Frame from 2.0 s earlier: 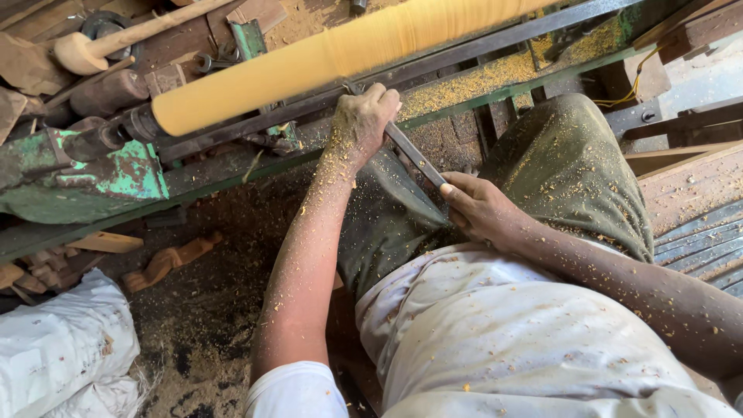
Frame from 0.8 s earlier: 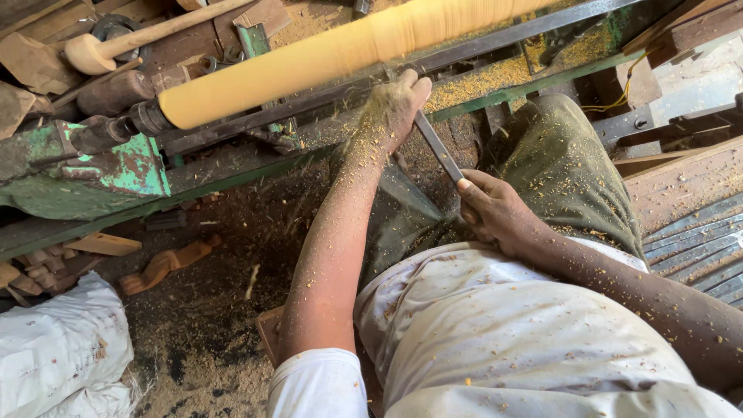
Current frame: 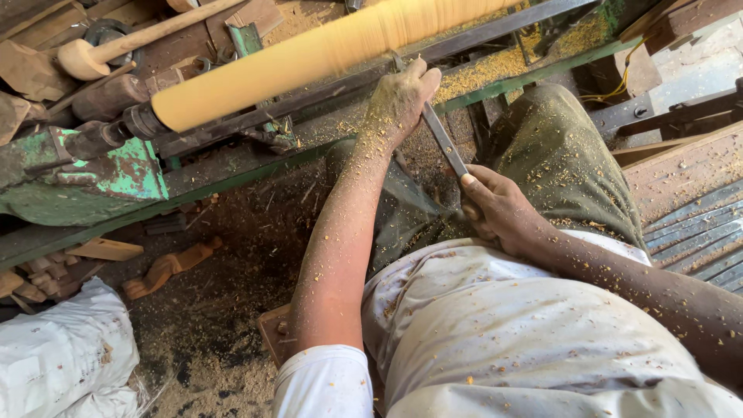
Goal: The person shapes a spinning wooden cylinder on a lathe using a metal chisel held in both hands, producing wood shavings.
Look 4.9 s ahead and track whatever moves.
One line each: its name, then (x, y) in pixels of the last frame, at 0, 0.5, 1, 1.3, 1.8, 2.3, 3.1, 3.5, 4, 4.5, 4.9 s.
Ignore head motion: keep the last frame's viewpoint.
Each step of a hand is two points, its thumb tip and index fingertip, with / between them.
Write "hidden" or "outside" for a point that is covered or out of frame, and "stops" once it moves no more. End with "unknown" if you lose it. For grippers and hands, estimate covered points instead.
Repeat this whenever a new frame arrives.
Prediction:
flat metal chisel: (445, 142) (439, 145) (403, 150) (392, 156) (383, 161) (395, 155) (437, 148) (462, 144) (469, 143) (483, 136) (508, 136)
left hand: (429, 80)/(427, 83) (426, 81)/(421, 84) (383, 95)/(378, 96) (366, 102)/(363, 102) (361, 96)/(358, 102) (378, 91)/(380, 86) (419, 86)/(424, 77) (446, 83)/(453, 77) (457, 82)/(465, 74) (471, 76)/(481, 64) (497, 75)/(506, 67)
right hand: (466, 179)/(450, 180) (460, 181)/(443, 177) (429, 180)/(417, 176) (418, 185)/(408, 189) (407, 195)/(392, 191) (415, 191)/(400, 189) (460, 183)/(443, 180) (485, 180)/(464, 183) (493, 179)/(472, 179) (508, 170)/(486, 169) (534, 169)/(512, 170)

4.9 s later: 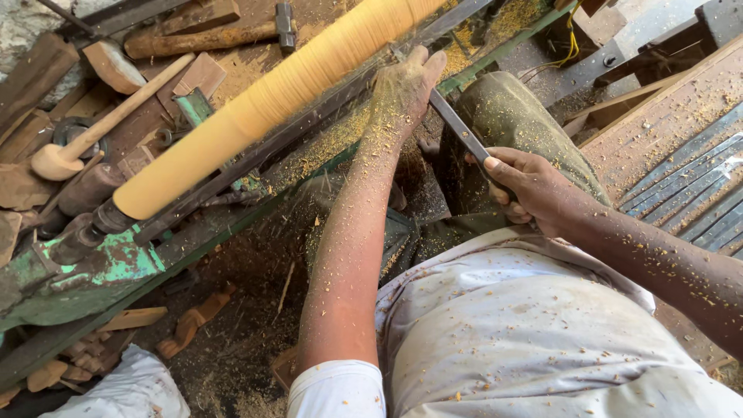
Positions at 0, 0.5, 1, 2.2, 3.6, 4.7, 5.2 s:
flat metal chisel: (460, 128) (475, 113) (491, 105) (510, 107) (536, 94) (536, 99) (542, 96)
left hand: (433, 67)/(440, 56) (444, 57)/(453, 44) (459, 56)/(468, 39) (483, 49)/(494, 40) (518, 31)/(531, 21) (519, 43)/(509, 40) (528, 40)/(516, 39)
right hand: (491, 159)/(473, 162) (508, 145)/(486, 147) (524, 138)/(501, 140) (541, 135)/(516, 137) (566, 116)/(539, 117) (571, 118)/(545, 122) (574, 119)/(550, 126)

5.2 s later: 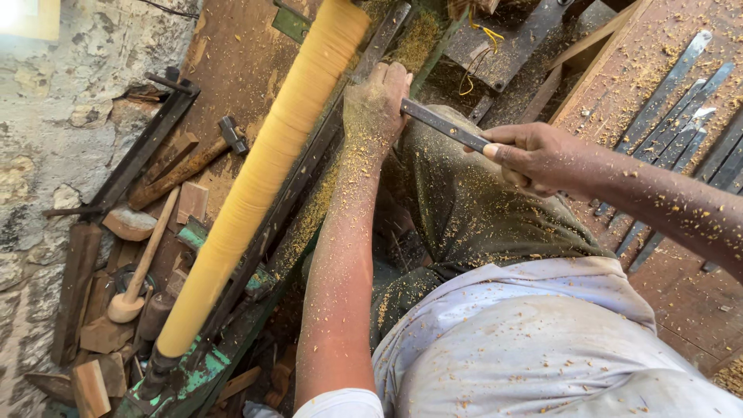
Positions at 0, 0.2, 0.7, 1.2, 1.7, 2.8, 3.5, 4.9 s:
flat metal chisel: (449, 128) (451, 123) (470, 100) (470, 101) (462, 112) (467, 98) (466, 99) (440, 156)
left hand: (408, 74)/(398, 78) (406, 68)/(395, 77) (420, 40)/(411, 55) (418, 39)/(416, 46) (416, 46)/(420, 40) (424, 33)/(424, 35) (422, 34)/(417, 47) (390, 108)/(389, 109)
right hand: (484, 151)/(472, 155) (485, 142)/(481, 153) (511, 119)/(522, 146) (511, 120)/(518, 145) (496, 139)/(480, 146) (500, 128)/(480, 133) (498, 123)/(481, 130) (479, 178)/(472, 191)

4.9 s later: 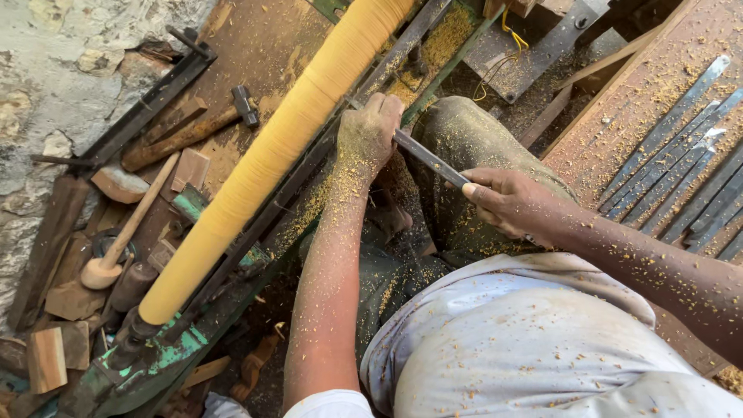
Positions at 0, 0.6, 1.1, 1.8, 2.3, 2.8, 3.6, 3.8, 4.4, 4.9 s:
flat metal chisel: (434, 163) (434, 163) (438, 218) (371, 279) (364, 284) (376, 268) (350, 276) (353, 279) (333, 347) (268, 329)
left hand: (395, 107)/(394, 108) (390, 105)/(389, 111) (415, 208)/(408, 192) (370, 337)/(367, 332) (352, 365)/(340, 362) (398, 390)/(387, 396) (362, 345)/(369, 346) (390, 339)/(397, 342) (337, 389)/(347, 382) (229, 356)/(203, 351)
right hand: (467, 190)/(458, 202) (469, 187)/(458, 200) (458, 235)/(467, 241) (392, 295)/(402, 285) (383, 299)/(390, 289) (387, 279)/(397, 270) (353, 277)/(372, 263) (358, 283)/(373, 268) (346, 373)/(354, 356) (290, 359)/(297, 345)

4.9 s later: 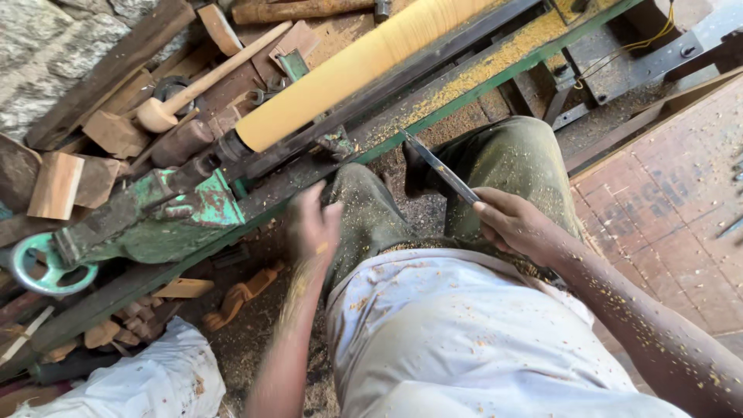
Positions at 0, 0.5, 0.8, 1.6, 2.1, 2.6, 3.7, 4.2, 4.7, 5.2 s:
flat metal chisel: (453, 180) (434, 170) (434, 166) (427, 166) (420, 172) (409, 173) (399, 173) (390, 174) (382, 172) (377, 174)
left hand: (335, 206)/(319, 188) (415, 134)/(408, 124) (415, 116)/(408, 119) (421, 115)/(413, 113) (401, 120)/(398, 120) (395, 121)/(385, 123) (378, 123)/(372, 126) (368, 124)/(361, 128) (362, 127)/(353, 129) (354, 130)/(350, 128)
right hand: (476, 207)/(464, 206) (459, 203)/(442, 196) (454, 198)/(440, 194) (441, 200)/(426, 196) (436, 199)/(421, 196) (426, 202)/(412, 201) (419, 203)/(405, 198) (410, 203)/(396, 200) (402, 201)/(389, 199) (398, 203)/(385, 203)

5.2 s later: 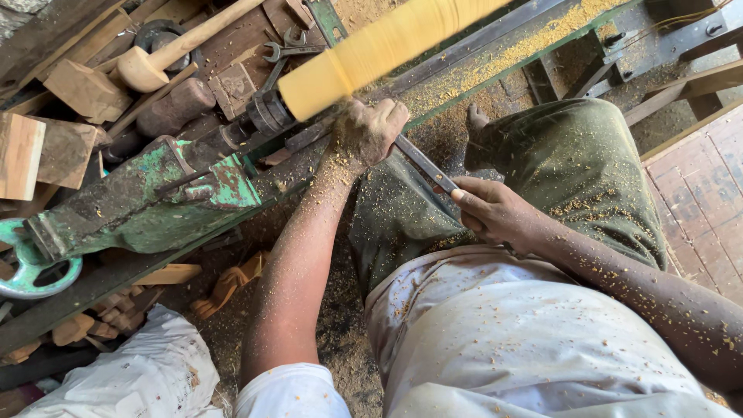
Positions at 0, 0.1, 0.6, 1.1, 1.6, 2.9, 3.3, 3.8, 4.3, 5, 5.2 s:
flat metal chisel: (427, 165) (425, 165) (408, 165) (399, 154) (399, 152) (399, 162) (401, 164) (407, 152) stops
left hand: (401, 118)/(396, 117) (396, 118)/(393, 115) (376, 116)/(375, 108) (371, 112)/(363, 111) (368, 107)/(361, 106) (386, 123)/(367, 120) (379, 116)/(372, 121) (387, 97)/(377, 106) (388, 97)/(383, 100) stops
right hand: (455, 194)/(436, 195) (451, 194)/(433, 196) (436, 189)/(420, 189) (427, 175)/(411, 181) (429, 169)/(412, 177) (427, 186)/(412, 187) (431, 191)/(414, 191) (431, 179)/(417, 178) (429, 177)/(416, 177) (422, 179)/(408, 183) (425, 178)/(410, 179)

